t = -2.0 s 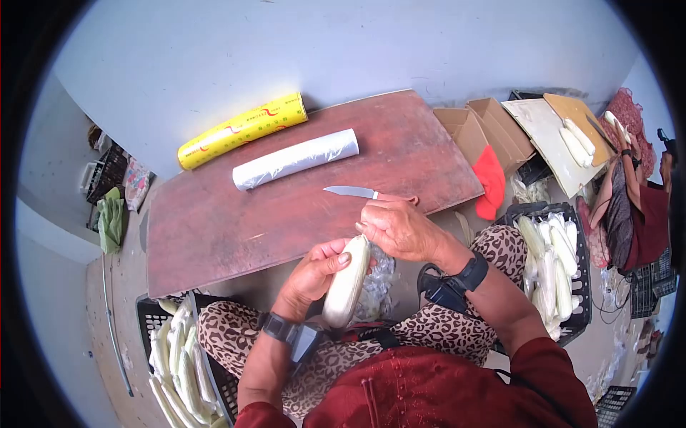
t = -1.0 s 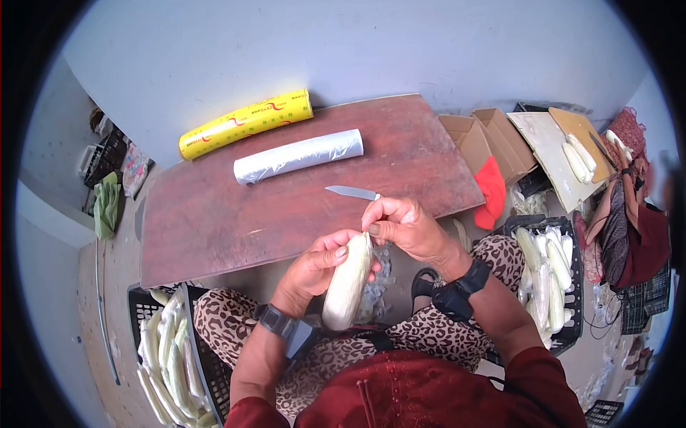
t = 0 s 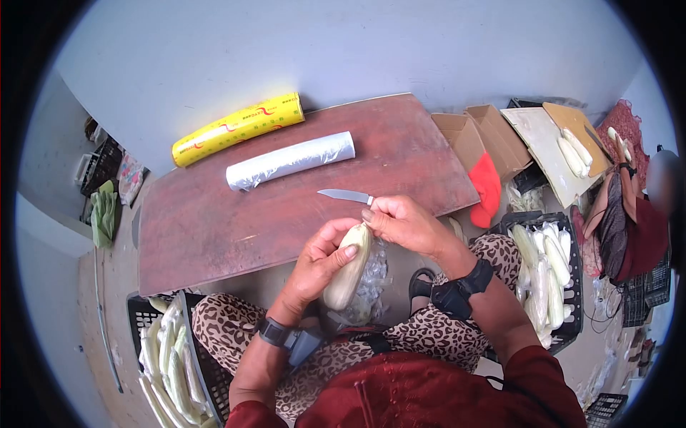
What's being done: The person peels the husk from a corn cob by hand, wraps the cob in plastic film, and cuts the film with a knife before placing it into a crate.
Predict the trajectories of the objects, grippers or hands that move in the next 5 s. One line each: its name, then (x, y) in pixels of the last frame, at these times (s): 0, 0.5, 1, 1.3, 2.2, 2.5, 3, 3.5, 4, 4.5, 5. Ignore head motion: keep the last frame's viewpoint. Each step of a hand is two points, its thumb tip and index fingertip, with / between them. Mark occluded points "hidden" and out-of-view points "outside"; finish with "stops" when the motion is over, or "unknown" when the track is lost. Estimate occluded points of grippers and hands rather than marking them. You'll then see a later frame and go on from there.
film-wrapped corn cob: (348, 267) (333, 288) (314, 311) (306, 328) (310, 316) (314, 313) (328, 286) (354, 281) (357, 246) (543, 165) (584, 219)
left hand: (359, 250)/(361, 223) (316, 258)/(359, 244) (295, 279)/(349, 270) (294, 293)/(347, 286) (298, 279)/(346, 270) (304, 278)/(350, 267) (343, 268)/(343, 235) (339, 246)/(341, 226) (350, 233)/(351, 211) (368, 226)/(367, 207) (362, 227)/(363, 216)
right hand: (366, 214)/(370, 226) outside (345, 294)/(338, 271) (333, 288)/(314, 278) (333, 263)/(332, 258) (334, 261)/(344, 256) (348, 231)/(354, 237) (347, 247)/(351, 219) (340, 268)/(351, 207) (515, 179)/(560, 136) (578, 228)/(590, 206)

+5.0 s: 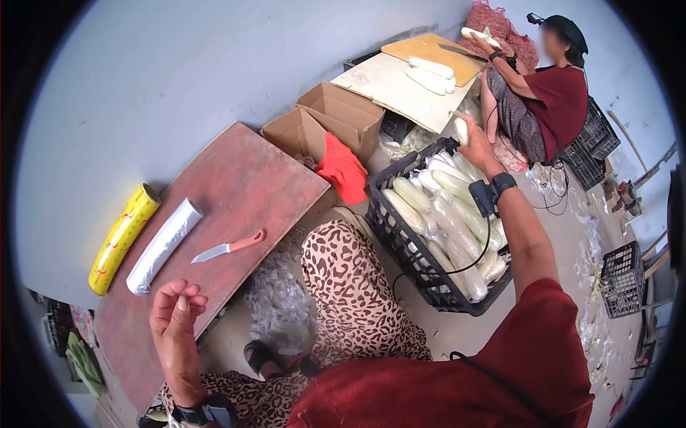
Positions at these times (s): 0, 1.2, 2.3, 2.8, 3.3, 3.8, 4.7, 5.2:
pale corn cob in husk: (427, 81) (427, 81) (417, 78) (405, 79) (240, 238) (152, 336) (141, 302) (146, 305)
left hand: (181, 297)/(184, 284) (196, 288)/(197, 287) (222, 296)/(212, 296) (221, 296)/(212, 299) (184, 273)/(191, 275) (182, 358)/(181, 333) (151, 332)/(150, 319) (146, 313)/(155, 310)
right hand: (461, 144)/(460, 116) (439, 123)/(445, 100) (420, 91)/(436, 78) (412, 82)/(415, 88) (262, 224)/(258, 215) (146, 330)/(132, 287) (158, 327)/(149, 305) (165, 324)/(155, 306)

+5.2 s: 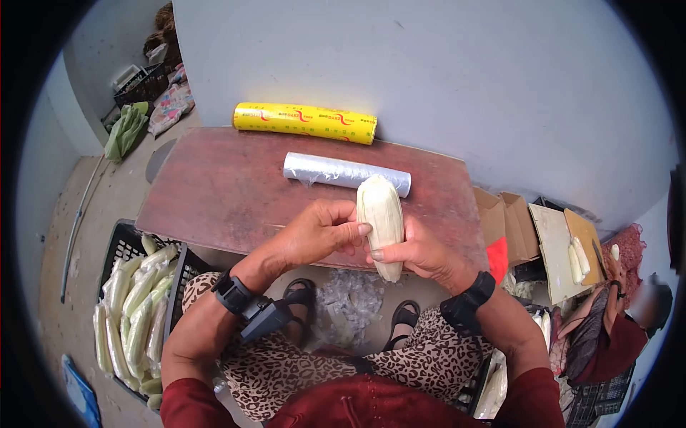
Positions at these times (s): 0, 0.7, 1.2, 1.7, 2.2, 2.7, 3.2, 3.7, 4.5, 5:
pale corn cob in husk: (382, 226) (380, 229) (422, 189) (412, 182) (412, 181) (401, 187) (370, 207) (371, 169) (366, 180) (346, 195)
clear plastic film roll: (347, 173) (347, 173) (347, 173) (347, 173) (346, 176) (341, 197) (342, 197) (346, 179) stops
left hand: (369, 228)/(369, 233) (286, 155)/(299, 167) (335, 250)/(333, 251) (310, 174)/(312, 190) (303, 187)/(304, 190) (290, 214)/(292, 216) (291, 214)/(291, 216) (292, 217)/(292, 218) stops
right hand: (375, 255)/(362, 226) (386, 259)/(383, 233) (409, 205)/(411, 188) (400, 198)/(404, 183) (399, 196)/(407, 182) (391, 204)/(394, 189) (365, 231)/(363, 212) (364, 192)/(374, 173) (360, 201)/(361, 182) (349, 213)/(350, 187)

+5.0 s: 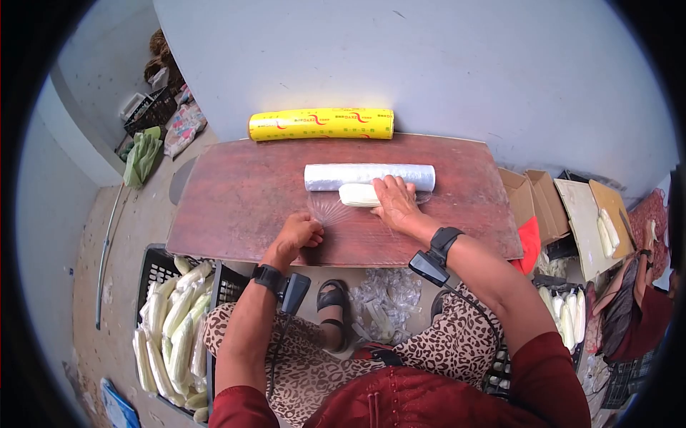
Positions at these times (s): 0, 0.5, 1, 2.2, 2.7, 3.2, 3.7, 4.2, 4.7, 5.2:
left hand: (319, 224)/(321, 227) (318, 224)/(321, 228) (307, 216)/(308, 215) (324, 227)/(320, 226) (315, 230)/(312, 232) (321, 229)/(317, 230) (309, 230)/(307, 232) (326, 225)/(322, 229) (320, 228)/(316, 228) (302, 234)/(299, 235)

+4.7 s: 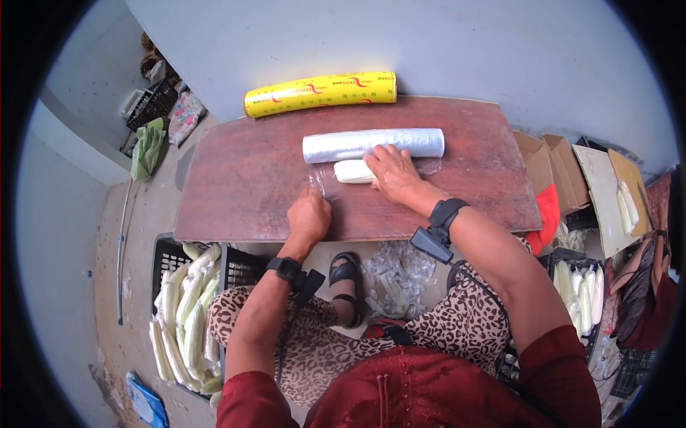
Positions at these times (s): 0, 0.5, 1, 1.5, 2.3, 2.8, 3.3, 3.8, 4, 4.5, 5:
knife with orange handle: hidden hidden hidden (444, 197) (444, 197) (444, 197) (447, 198) (470, 197) stops
left hand: (322, 201)/(318, 202) (304, 209)/(302, 211) (310, 201)/(308, 182) (361, 193)/(357, 161) (353, 187)/(353, 162) stops
right hand: (377, 179)/(371, 165) (378, 184)/(370, 162) (378, 183)/(369, 161) (376, 174)/(371, 170) (440, 166)/(442, 168) (425, 171)/(427, 171) (442, 198)/(449, 189) (457, 179)/(460, 172) (445, 166)/(447, 162) (432, 166)/(432, 169) (426, 176)/(424, 172)

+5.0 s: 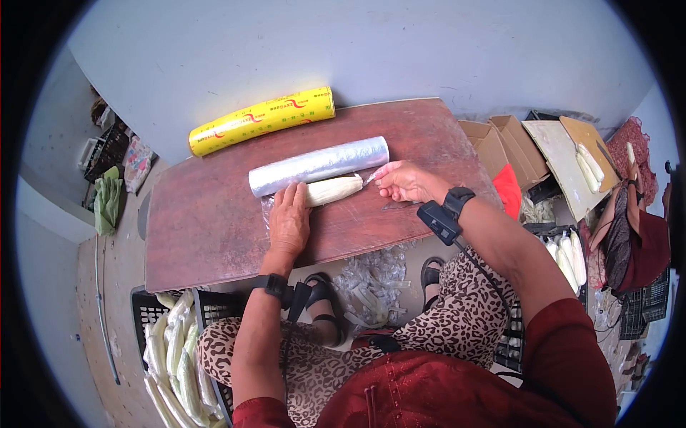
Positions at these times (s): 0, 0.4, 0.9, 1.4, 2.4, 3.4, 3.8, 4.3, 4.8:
right hand: (378, 184)/(376, 180) (376, 182)/(374, 179) (374, 180)/(375, 183) (374, 181)/(375, 182) (395, 199)/(393, 197) (398, 196)/(400, 196) (403, 187)/(404, 186) (393, 186)/(392, 185) (389, 189)/(385, 182)

